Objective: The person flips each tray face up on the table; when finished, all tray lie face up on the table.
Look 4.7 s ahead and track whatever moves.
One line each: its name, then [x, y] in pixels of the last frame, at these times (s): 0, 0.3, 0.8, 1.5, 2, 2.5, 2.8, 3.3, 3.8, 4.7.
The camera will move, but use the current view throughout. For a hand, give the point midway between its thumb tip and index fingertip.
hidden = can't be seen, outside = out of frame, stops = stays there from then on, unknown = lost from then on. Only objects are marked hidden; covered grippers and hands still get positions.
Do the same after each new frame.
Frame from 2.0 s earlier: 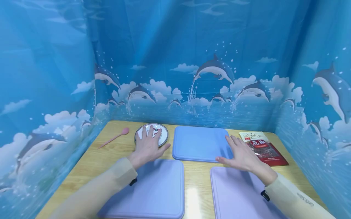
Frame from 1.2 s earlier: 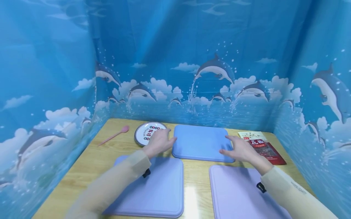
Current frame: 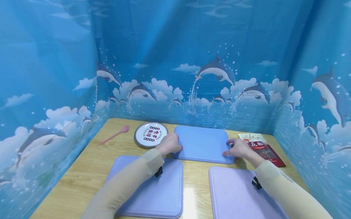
blue plastic tray: [202, 144] [202, 143] [203, 141] [203, 136] [203, 132] [204, 129] [204, 127] [208, 126] [213, 129] [217, 130]
left hand: [178, 146] [178, 143] [176, 138] [178, 123] [181, 115] [187, 105] [190, 101] [199, 99] [206, 96] [212, 94]
right hand: [226, 149] [225, 149] [226, 148] [224, 147] [222, 146] [218, 146] [215, 145] [216, 127] [212, 106] [212, 106]

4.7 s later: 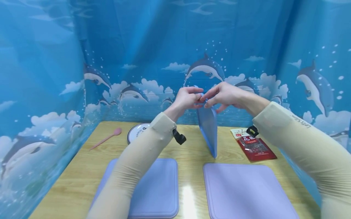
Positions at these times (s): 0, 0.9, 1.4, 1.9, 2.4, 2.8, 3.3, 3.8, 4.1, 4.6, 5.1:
blue plastic tray: [208, 127] [215, 119] [219, 118] [222, 119] [221, 115] [222, 115] [217, 116] [207, 122] [202, 129] [199, 139] [199, 141]
left hand: [202, 92] [196, 114] [193, 126] [192, 131] [189, 129] [188, 127] [180, 122] [173, 120] [171, 125] [168, 132] [170, 134]
right hand: [202, 103] [216, 99] [226, 97] [237, 97] [243, 94] [248, 97] [245, 106] [237, 120] [231, 130] [226, 141] [226, 144]

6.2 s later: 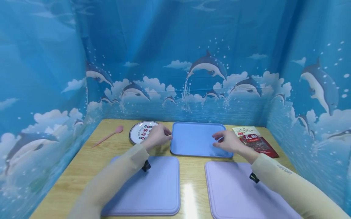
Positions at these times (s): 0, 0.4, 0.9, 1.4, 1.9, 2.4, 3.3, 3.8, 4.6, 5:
periwinkle plastic tray: [141, 184] [141, 184] [141, 184] [141, 184] [141, 184] [140, 183] [138, 182] [139, 179] [140, 169] [146, 167]
left hand: [171, 136] [163, 147] [137, 157] [116, 163] [114, 169] [110, 167] [107, 156] [108, 150] [116, 131] [124, 123]
right hand: [212, 141] [196, 155] [183, 171] [177, 172] [176, 174] [175, 174] [176, 176] [176, 176] [172, 177] [171, 173]

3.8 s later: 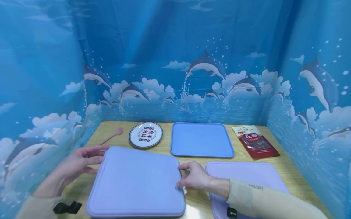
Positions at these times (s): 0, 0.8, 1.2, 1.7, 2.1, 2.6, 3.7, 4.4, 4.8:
periwinkle plastic tray: [139, 181] [141, 172] [146, 169] [158, 166] [168, 162] [177, 162] [184, 157] [184, 148] [183, 143]
left hand: [108, 153] [115, 133] [123, 126] [142, 118] [156, 115] [167, 112] [183, 110] [155, 137] [145, 141]
right hand: [177, 177] [173, 178] [172, 175] [178, 149] [174, 132] [170, 130] [186, 124] [202, 119] [209, 117]

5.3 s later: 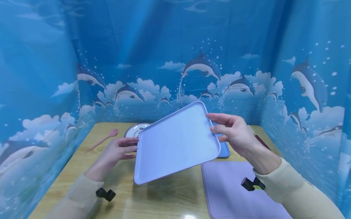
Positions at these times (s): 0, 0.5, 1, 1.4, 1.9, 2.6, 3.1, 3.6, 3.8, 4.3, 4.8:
periwinkle plastic tray: [175, 144] [168, 150] [159, 161] [152, 175] [147, 184] stops
left hand: [138, 143] [133, 144] [124, 148] [119, 156] [116, 164] [113, 168] [114, 167] [138, 159] [155, 159] [195, 165] [204, 169]
right hand: [207, 121] [203, 134] [195, 153] [188, 171] [183, 180] [180, 180] [182, 179] [196, 166] [205, 163] [244, 160] [269, 179]

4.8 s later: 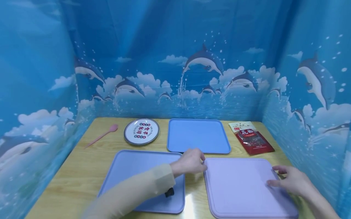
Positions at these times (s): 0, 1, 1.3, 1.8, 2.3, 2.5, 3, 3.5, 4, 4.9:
lilac plastic tray: [246, 187] [246, 186] [246, 185] [245, 178] [243, 171] [242, 167] [241, 163] [244, 162] [244, 162] [253, 162]
left hand: [205, 165] [209, 165] [209, 164] [211, 149] [217, 133] [221, 128] [227, 121] [231, 118] [233, 117] [234, 117]
right hand: [270, 176] [269, 179] [270, 179] [269, 176] [260, 171] [255, 171] [246, 171] [250, 142] [235, 142] [241, 144]

